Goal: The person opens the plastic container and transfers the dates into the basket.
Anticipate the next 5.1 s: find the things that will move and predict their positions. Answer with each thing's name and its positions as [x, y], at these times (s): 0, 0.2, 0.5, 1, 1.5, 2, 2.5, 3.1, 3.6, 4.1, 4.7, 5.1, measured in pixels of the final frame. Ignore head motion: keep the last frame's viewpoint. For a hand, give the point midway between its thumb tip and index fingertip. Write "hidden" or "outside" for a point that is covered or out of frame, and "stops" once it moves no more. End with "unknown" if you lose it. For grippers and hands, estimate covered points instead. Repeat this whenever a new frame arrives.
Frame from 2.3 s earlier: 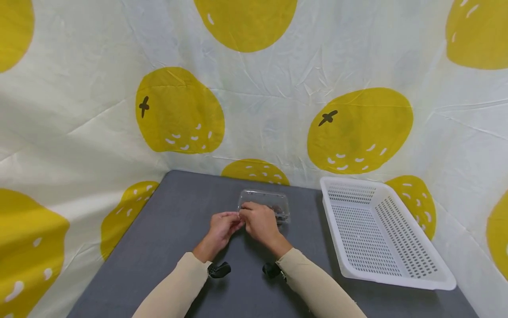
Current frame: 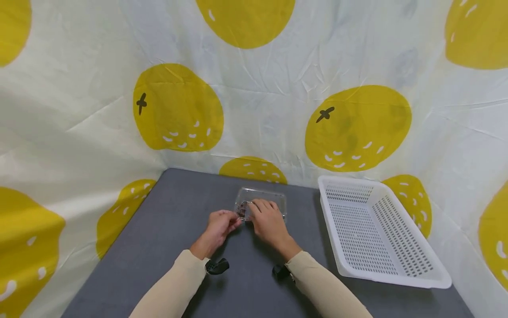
right hand: [254, 212] [260, 211] [270, 211] [274, 212] [279, 198] [286, 185] [292, 180] [283, 194] [285, 199] [278, 199] [265, 202] [256, 206]

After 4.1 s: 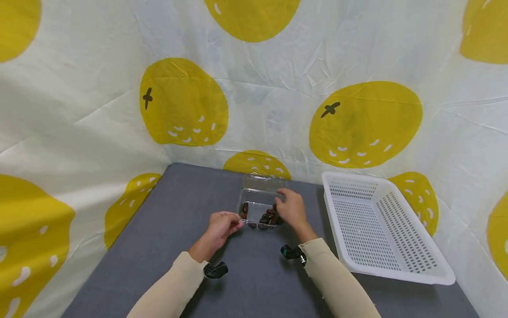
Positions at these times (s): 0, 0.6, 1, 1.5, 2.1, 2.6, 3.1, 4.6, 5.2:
dark brown date: [245, 208] [245, 208] [245, 208] [245, 208] [247, 206] [247, 206] [250, 204] [286, 190] [303, 187]
right hand: [281, 195] [268, 197] [259, 201] [251, 205] [250, 211] [250, 213] [253, 209] [287, 194] [306, 190]

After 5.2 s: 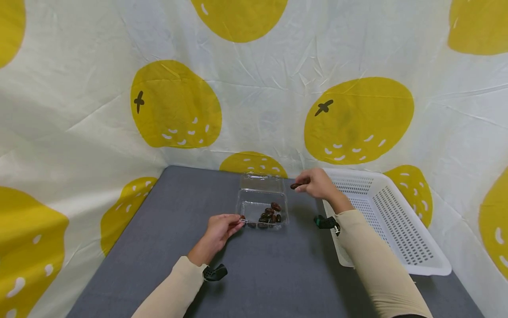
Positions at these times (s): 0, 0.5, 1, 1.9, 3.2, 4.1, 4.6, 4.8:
dark brown date: [295, 185] [310, 184] [322, 184] [339, 192] [342, 198] [340, 205] [339, 211] [339, 211]
right hand: [301, 188] [316, 187] [328, 187] [346, 194] [349, 201] [347, 207] [347, 206] [344, 197]

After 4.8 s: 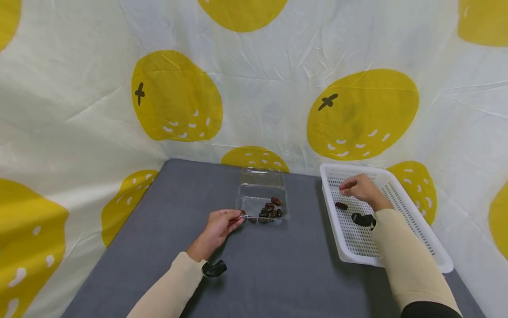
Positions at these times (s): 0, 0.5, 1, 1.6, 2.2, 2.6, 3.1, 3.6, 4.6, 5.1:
dark brown date: [242, 213] [242, 213] [242, 213] [242, 213] [242, 213] [242, 213] [246, 211] [247, 211] [249, 211] [252, 207]
right hand: [346, 192] [332, 178] [309, 178] [283, 188] [262, 200] [251, 211] [249, 215] [251, 217] [253, 217] [258, 209]

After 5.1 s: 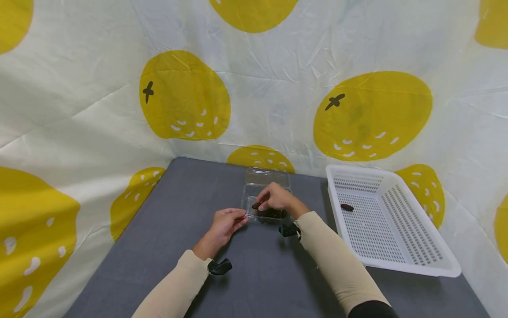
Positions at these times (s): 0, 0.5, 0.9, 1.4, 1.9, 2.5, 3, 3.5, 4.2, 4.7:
dark brown date: [256, 206] [263, 201] [269, 198] [280, 194] [291, 190] [305, 187] [317, 187] [331, 188] [342, 189] [350, 193]
right hand: [262, 208] [269, 202] [275, 200] [286, 196] [298, 193] [312, 189] [324, 189] [339, 191] [351, 192] [358, 195]

